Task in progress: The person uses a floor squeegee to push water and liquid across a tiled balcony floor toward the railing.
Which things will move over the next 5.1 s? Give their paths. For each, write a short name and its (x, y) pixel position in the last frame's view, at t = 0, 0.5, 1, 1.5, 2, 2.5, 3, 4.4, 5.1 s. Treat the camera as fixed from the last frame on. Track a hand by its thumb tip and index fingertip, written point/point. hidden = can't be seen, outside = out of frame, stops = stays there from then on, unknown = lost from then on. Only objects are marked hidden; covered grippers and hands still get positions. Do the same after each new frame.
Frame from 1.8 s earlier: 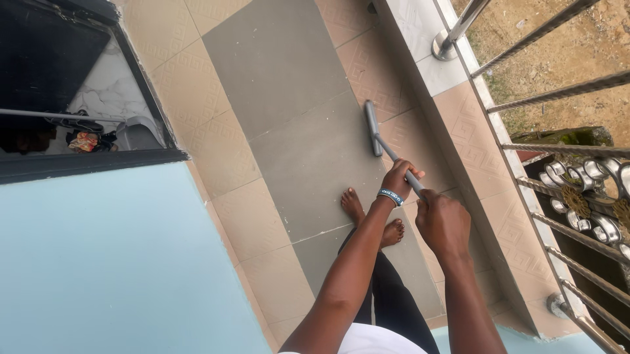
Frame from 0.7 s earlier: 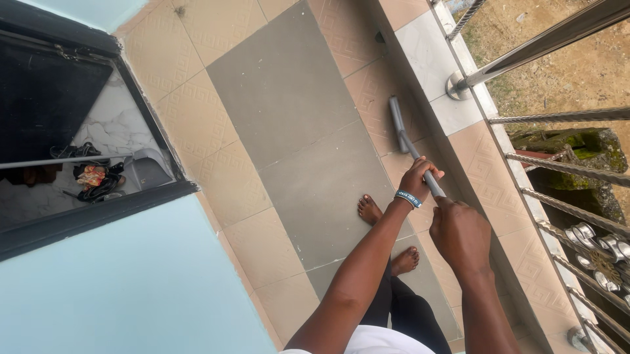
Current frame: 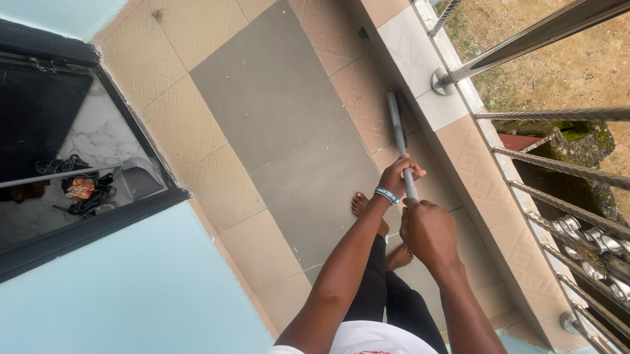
grey long-handled floor squeegee brush: (402, 148) (414, 188) (497, 259) (432, 227) (424, 202) (403, 163) (389, 98) (385, 80) (352, 170)
left hand: (424, 172)/(415, 169) (415, 198)/(411, 197) (466, 245)/(462, 229) (430, 207)/(422, 211) (430, 187)/(426, 196) (415, 154)/(412, 163) (411, 109)/(406, 117) (420, 101)/(409, 107) (390, 155)/(391, 169)
right hand: (408, 211)/(408, 204) (378, 267)/(400, 260) (375, 338)/(402, 340) outside (414, 353)/(423, 330) (390, 310)/(404, 287) (381, 251)/(388, 235) (398, 216)/(402, 212) (449, 225)/(449, 233)

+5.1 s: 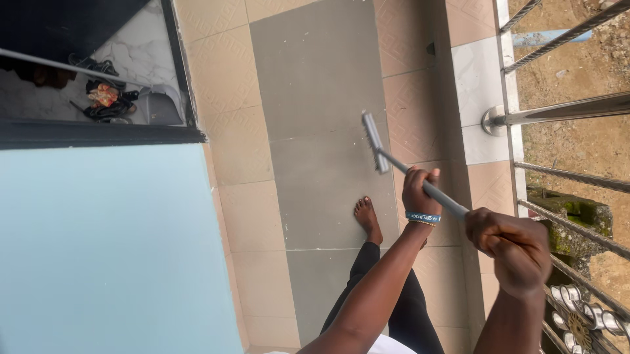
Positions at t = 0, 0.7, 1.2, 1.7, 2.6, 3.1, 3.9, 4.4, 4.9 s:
grey long-handled floor squeegee brush: (401, 166) (443, 199) (439, 180) (446, 188) (437, 183) (421, 192) (392, 217) (353, 260) (355, 219)
left hand: (436, 167)/(431, 180) (481, 211)/(469, 215) (465, 203)/(449, 204) (467, 211)/(454, 205) (471, 202)/(457, 201) (453, 211)/(438, 210) (425, 225)/(413, 226) (386, 238)/(384, 247) (394, 213)/(392, 225)
right hand: (495, 245)/(491, 252) (481, 256)/(486, 261) (455, 254)/(457, 246) (442, 259)/(446, 254) (470, 245)/(469, 241) (449, 259)/(449, 254) (421, 277)/(421, 265) (411, 267)/(396, 262) (411, 262)/(407, 250)

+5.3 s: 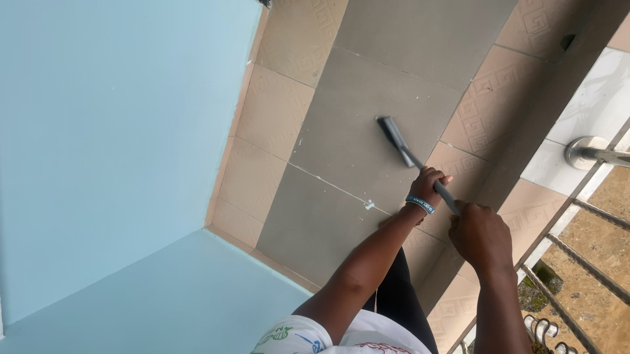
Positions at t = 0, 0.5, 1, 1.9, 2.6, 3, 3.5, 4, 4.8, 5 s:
grey long-handled floor squeegee brush: (417, 163) (355, 192) (342, 167) (322, 156) (289, 150) (266, 141) (264, 123) (239, 123) (239, 101) (231, 124)
left hand: (451, 178)/(442, 184) (386, 189)/(382, 198) (381, 169)/(376, 179) (359, 155)/(356, 163) (322, 149)/(323, 157) (306, 141)/(308, 148) (306, 131)/(306, 138) (271, 129)/(272, 138) (275, 109)/(276, 117) (271, 124)/(274, 131)
right hand: (457, 223)/(456, 211) (406, 219)/(401, 211) (395, 206)/(393, 192) (363, 177)/(364, 169) (316, 164)/(317, 157) (305, 151)/(306, 145) (286, 148)/(291, 141) (249, 154)/(255, 145) (240, 140)/(247, 130) (245, 132)/(249, 126)

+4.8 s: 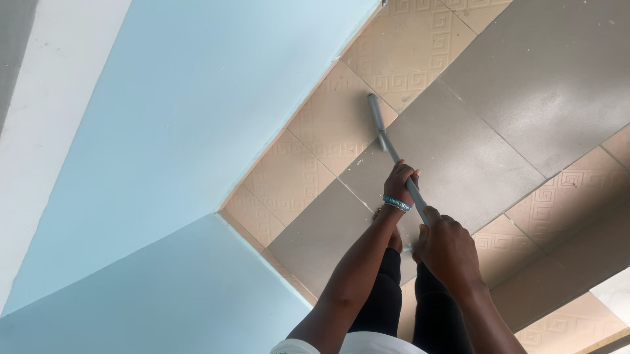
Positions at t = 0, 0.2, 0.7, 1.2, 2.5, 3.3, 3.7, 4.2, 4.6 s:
grey long-handled floor squeegee brush: (394, 154) (368, 173) (431, 138) (415, 141) (333, 100) (376, 62) (372, 78) (399, 59) (432, 142)
left hand: (416, 168)/(412, 176) (400, 178)/(398, 186) (457, 156)/(450, 165) (443, 155)/(438, 162) (369, 117)/(366, 122) (404, 91)/(399, 98) (403, 103)/(398, 108) (436, 96)/(427, 102) (444, 151)/(429, 157)
right hand: (423, 232)/(428, 218) (431, 224)/(428, 211) (486, 204)/(489, 191) (477, 195)/(478, 183) (384, 118)/(387, 113) (424, 101)/(425, 95) (435, 108)/(436, 103) (475, 113)/(481, 101) (459, 166)/(459, 128)

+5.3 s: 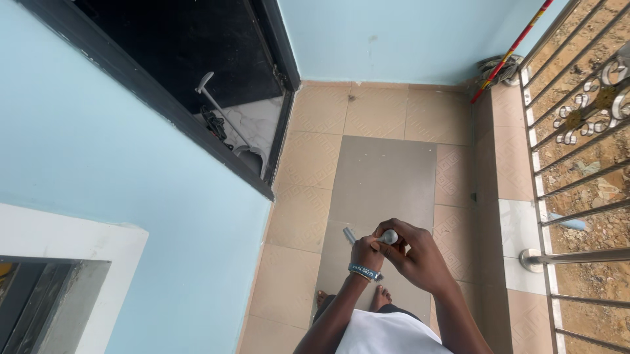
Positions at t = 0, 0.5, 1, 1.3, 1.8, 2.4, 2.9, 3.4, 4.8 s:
grey long-handled floor squeegee brush: (375, 243) (352, 248) (306, 256) (304, 266) (316, 285) (348, 335) outside outside outside
left hand: (387, 239)/(384, 242) (369, 247)/(363, 248) (331, 257)/(325, 260) (331, 269)/(326, 270) (342, 287)/(334, 282) (368, 324)/(363, 319) outside/(367, 353) outside (356, 350)/(352, 342)
right hand: (374, 245)/(379, 237) (352, 248)/(352, 242) (285, 255)/(294, 255) (279, 269)/(288, 266) (295, 300)/(302, 294) outside outside outside outside

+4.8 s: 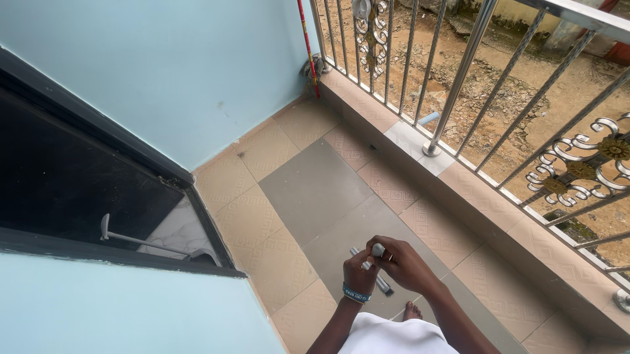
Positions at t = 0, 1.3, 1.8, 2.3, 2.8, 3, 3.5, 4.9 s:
grey long-handled floor squeegee brush: (372, 262) (377, 274) (358, 266) (346, 264) (364, 262) (370, 260) (387, 258) (403, 248)
left hand: (381, 253)/(376, 254) (384, 255)/(375, 251) (362, 250)/(354, 247) (351, 248)/(343, 246) (371, 250)/(368, 250) (385, 260)/(382, 261) (391, 261)/(400, 269) (408, 255)/(419, 263)
right hand: (369, 259)/(371, 252) (521, 318)/(467, 298) unknown

